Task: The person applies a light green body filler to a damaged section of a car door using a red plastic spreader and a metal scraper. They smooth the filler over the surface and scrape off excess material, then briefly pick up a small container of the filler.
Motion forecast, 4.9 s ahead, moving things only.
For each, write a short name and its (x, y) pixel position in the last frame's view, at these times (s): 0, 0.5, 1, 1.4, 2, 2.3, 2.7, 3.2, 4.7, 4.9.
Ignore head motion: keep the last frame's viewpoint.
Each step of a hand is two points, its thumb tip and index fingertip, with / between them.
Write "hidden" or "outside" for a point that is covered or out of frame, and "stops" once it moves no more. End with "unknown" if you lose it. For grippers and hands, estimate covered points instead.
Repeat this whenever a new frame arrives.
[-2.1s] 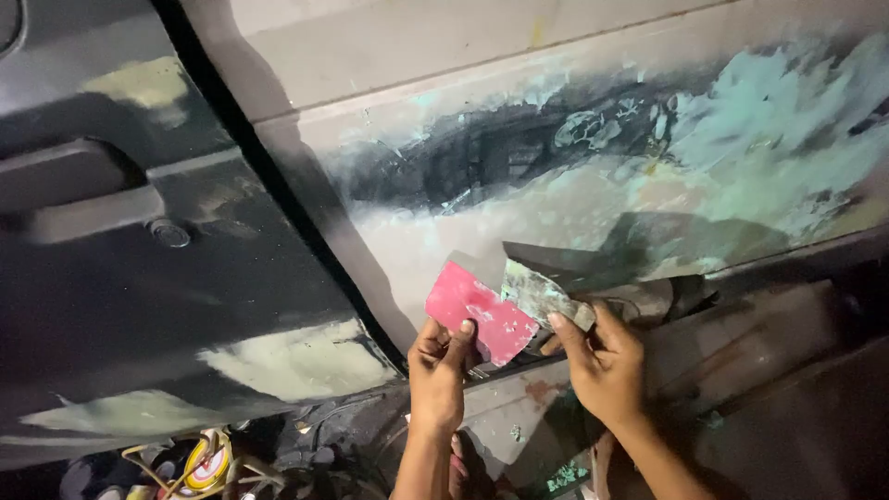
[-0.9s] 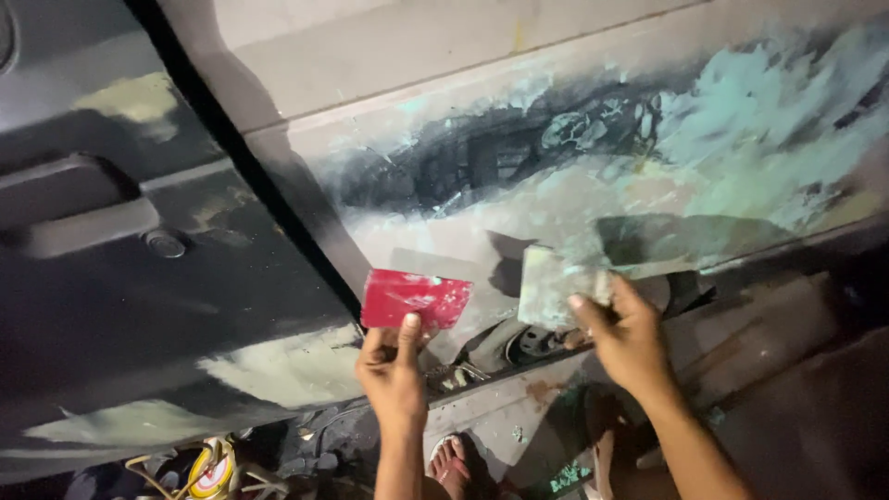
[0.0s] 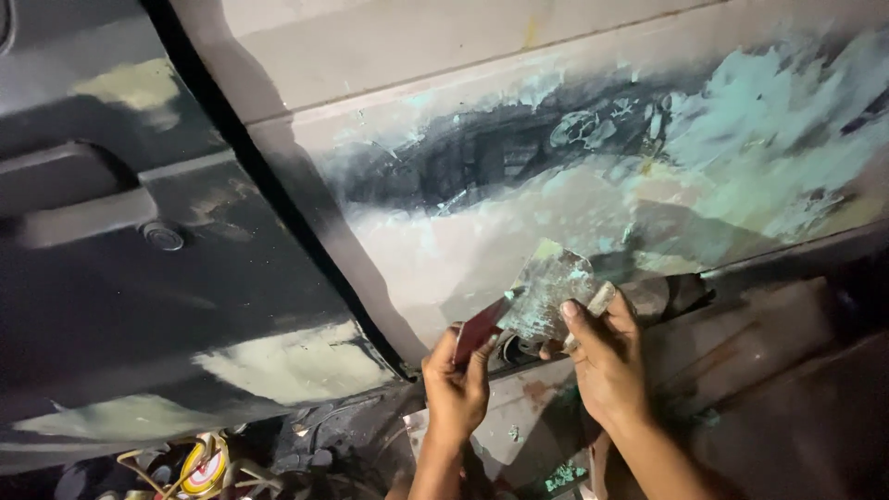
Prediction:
red plastic spreader: (479, 331) (472, 308) (494, 320) (432, 303) (474, 316) (470, 310) (458, 306) (517, 343) (534, 344) (529, 344)
metal scraper: (553, 292) (562, 288) (547, 314) (554, 295) (537, 316) (585, 278) (561, 293) (615, 319) (585, 350) (579, 351)
left hand: (491, 340)/(492, 331) (471, 329)/(470, 337) (481, 334)/(454, 358) (432, 319)/(434, 313) (461, 339)/(465, 320) (463, 330)/(460, 352) (453, 325)/(448, 353) (502, 351)/(505, 343) (521, 347)/(521, 345) (514, 344)/(515, 346)
right hand: (566, 310)/(580, 311) (587, 309)/(592, 308) (568, 334)/(579, 330) (567, 308)/(569, 292) (555, 334)/(536, 315) (629, 314)/(609, 297) (580, 315)/(583, 307) (606, 295)/(588, 314) (571, 356)/(545, 365) (571, 361)/(543, 370)

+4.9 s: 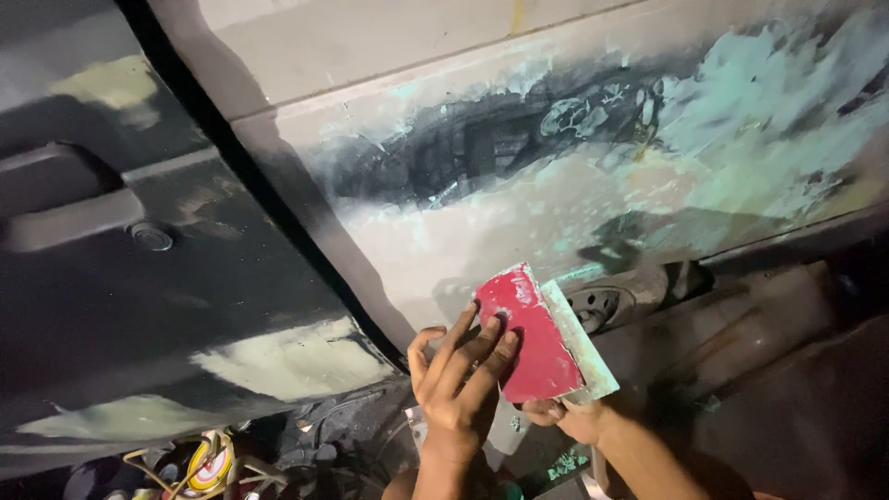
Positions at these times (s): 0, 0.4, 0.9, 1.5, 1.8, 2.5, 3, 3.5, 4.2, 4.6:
red plastic spreader: (528, 336) (525, 334) (527, 336) (399, 300) (415, 304) (430, 309) (428, 308) (443, 307) (432, 310) (430, 310)
metal scraper: (581, 342) (574, 344) (569, 351) (505, 357) (581, 272) (634, 270) (629, 263) (641, 244) (638, 225) (650, 200)
left hand: (513, 336)/(513, 338) (510, 337)/(510, 336) (510, 336)/(511, 338) (404, 324)/(396, 310) (413, 323)/(412, 317) (427, 325)/(427, 316) (424, 323)/(425, 328) (440, 322)/(435, 341) (427, 324)/(421, 351) (425, 325)/(427, 332)
right hand: (572, 352)/(544, 361) (570, 357)/(542, 367) (518, 339)/(488, 353) (525, 319)/(513, 318) (608, 281)/(613, 282) (629, 280)/(628, 281) (619, 280)/(622, 273) (630, 252)/(646, 266) (631, 235)/(650, 245) (647, 211)/(673, 218)

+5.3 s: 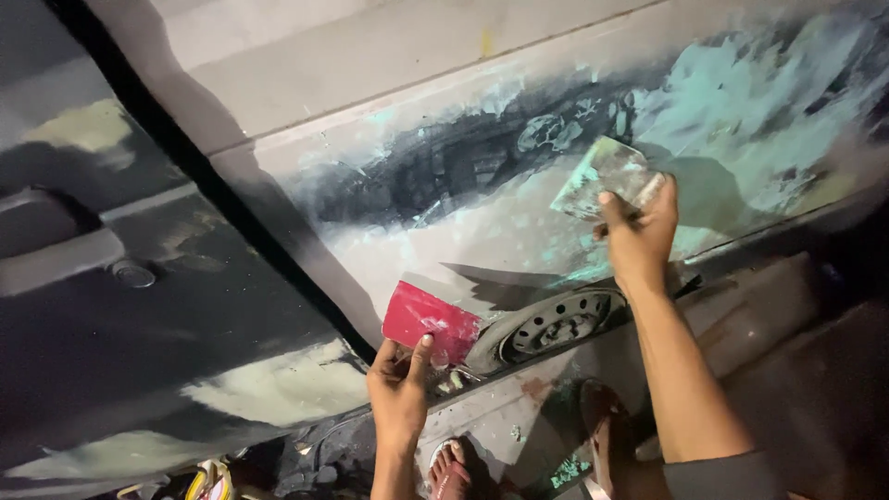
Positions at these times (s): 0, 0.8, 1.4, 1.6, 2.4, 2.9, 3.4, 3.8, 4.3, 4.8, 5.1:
red plastic spreader: (431, 322) (441, 313) (439, 334) (449, 320) (468, 321) (460, 326) (436, 322) (419, 318) (452, 344) (463, 337) (430, 324)
metal scraper: (606, 182) (515, 186) (430, 273) (525, 277) (532, 300) (505, 308) (509, 333) (519, 298) (519, 299) (523, 305) (538, 305)
left hand: (427, 337)/(426, 356) (436, 328)/(437, 343) (438, 341)/(439, 350) (440, 332)/(442, 339) (455, 335)/(456, 348) (448, 335)/(445, 356) (423, 336)/(419, 369) (424, 335)/(435, 333) (446, 352)/(454, 340) (438, 352)/(451, 336) (423, 343)/(424, 332)
right hand: (604, 195)/(656, 167) (523, 197)/(552, 163) (439, 279)/(449, 263) (525, 293)/(545, 276) (554, 321)/(560, 301) (537, 337)/(531, 312) (540, 342)/(521, 326) (540, 322)/(547, 303) (539, 323)/(546, 299) (543, 324)/(541, 308) (556, 321)/(571, 315)

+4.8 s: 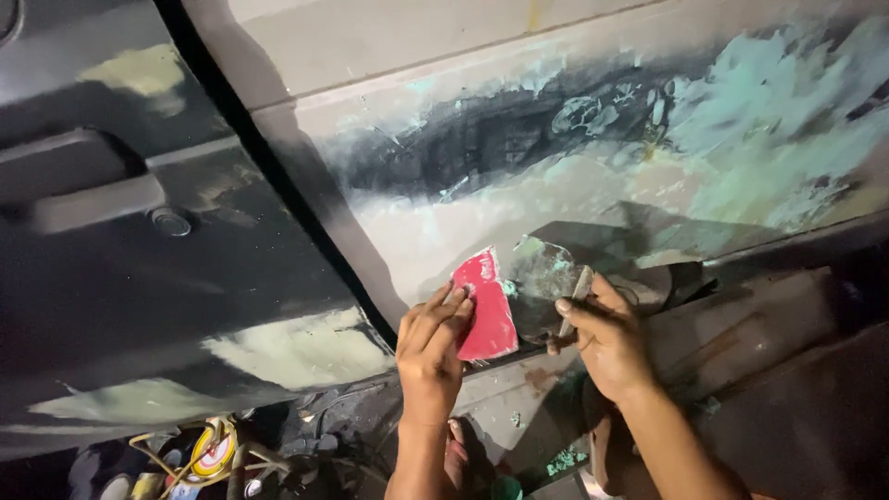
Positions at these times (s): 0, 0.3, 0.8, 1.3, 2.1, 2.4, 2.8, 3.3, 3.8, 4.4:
red plastic spreader: (483, 308) (450, 295) (484, 298) (470, 302) (485, 309) (499, 306) (470, 319) (476, 359) (476, 360) (477, 331)
metal scraper: (543, 285) (559, 284) (546, 281) (525, 292) (562, 267) (557, 279) (590, 296) (557, 350) (550, 368) (570, 310)
left hand: (458, 321)/(472, 306) (442, 313)/(443, 303) (467, 309)/(457, 340) (457, 309)/(451, 341) (483, 330)/(479, 307) (481, 321)/(486, 306) (468, 331)/(460, 307) (501, 364)/(479, 348) (496, 347)/(484, 345) (467, 331)/(471, 326)
right hand: (562, 304)/(560, 289) (577, 301)/(592, 296) (560, 312)/(570, 294) (545, 323)/(543, 303) (574, 294)/(583, 272) (563, 302)/(569, 286) (612, 300)/(615, 253) (575, 336)/(557, 293) (565, 350)/(544, 303) (597, 306)/(597, 262)

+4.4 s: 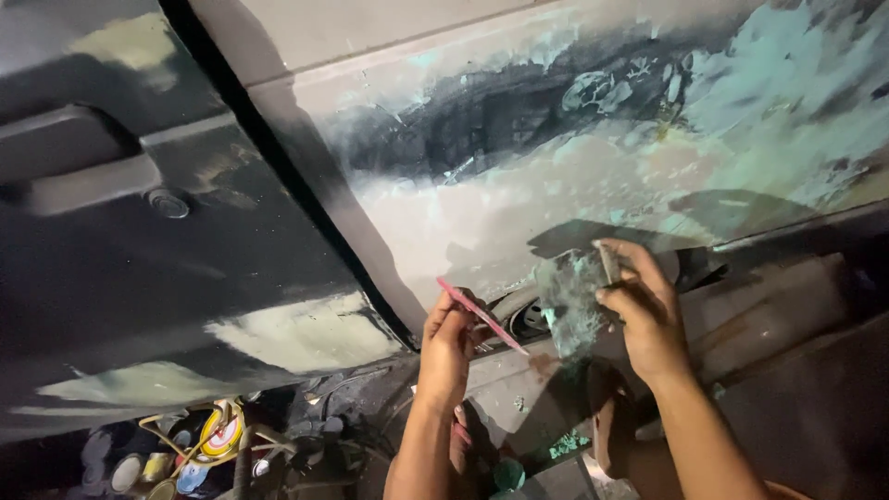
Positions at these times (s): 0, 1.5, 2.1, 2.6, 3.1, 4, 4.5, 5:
red plastic spreader: (481, 315) (482, 287) (446, 267) (491, 302) (516, 291) (498, 310) (537, 332) (527, 329)
metal scraper: (575, 294) (527, 281) (572, 266) (556, 266) (570, 262) (652, 240) (649, 99) (545, 101)
left hand: (471, 315)/(474, 309) (465, 298)/(461, 290) (441, 289)/(440, 282) (489, 308)/(493, 312) (497, 317)/(506, 296) (477, 323)/(472, 330) (500, 349)/(518, 332) (497, 341)/(504, 337)
right hand: (603, 290)/(604, 245) (574, 302)/(560, 288) (592, 282)/(609, 266) (572, 288)/(599, 253) (578, 287)/(596, 266) (673, 262)/(683, 243) (676, 131)/(707, 103) (561, 175)/(526, 112)

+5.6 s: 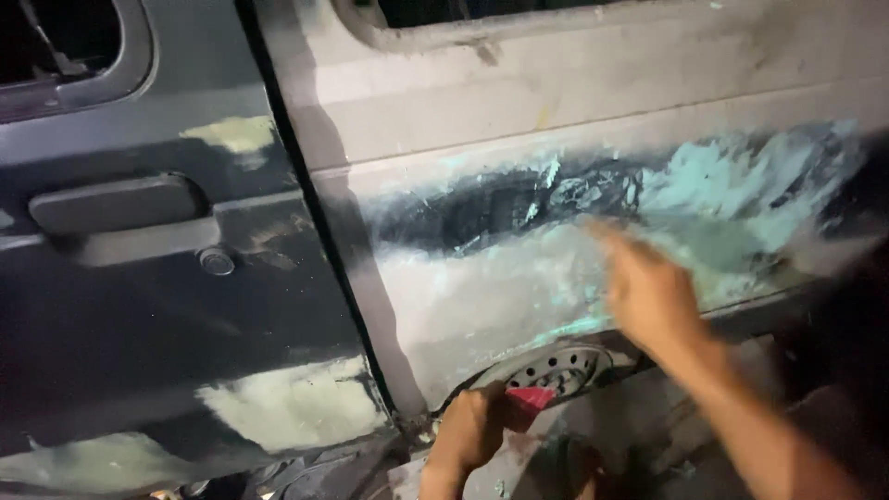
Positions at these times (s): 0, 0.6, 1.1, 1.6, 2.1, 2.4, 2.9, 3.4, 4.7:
red plastic spreader: (526, 404) (503, 401) (506, 406) (503, 408) (486, 392) (480, 401) (475, 403) (488, 405) (452, 412)
metal scraper: (594, 225) (592, 139) (533, 222) (573, 298) (651, 271) (658, 280) (683, 249) (664, 264) (675, 244)
left hand: (496, 415)/(501, 410) (468, 410)/(471, 408) (472, 416)/(476, 411) (470, 414)/(476, 413) (467, 402)/(472, 388) (457, 409)/(470, 387) (457, 405)/(463, 389) (473, 414)/(478, 389) (426, 420)/(445, 412)
right hand: (620, 282)/(590, 222) (611, 129)/(593, 114) (609, 233)/(543, 207) (589, 334)/(549, 303) (662, 284)/(663, 327) (666, 279)/(656, 286) (685, 245)/(697, 264) (668, 260)/(678, 276) (676, 240)/(688, 250)

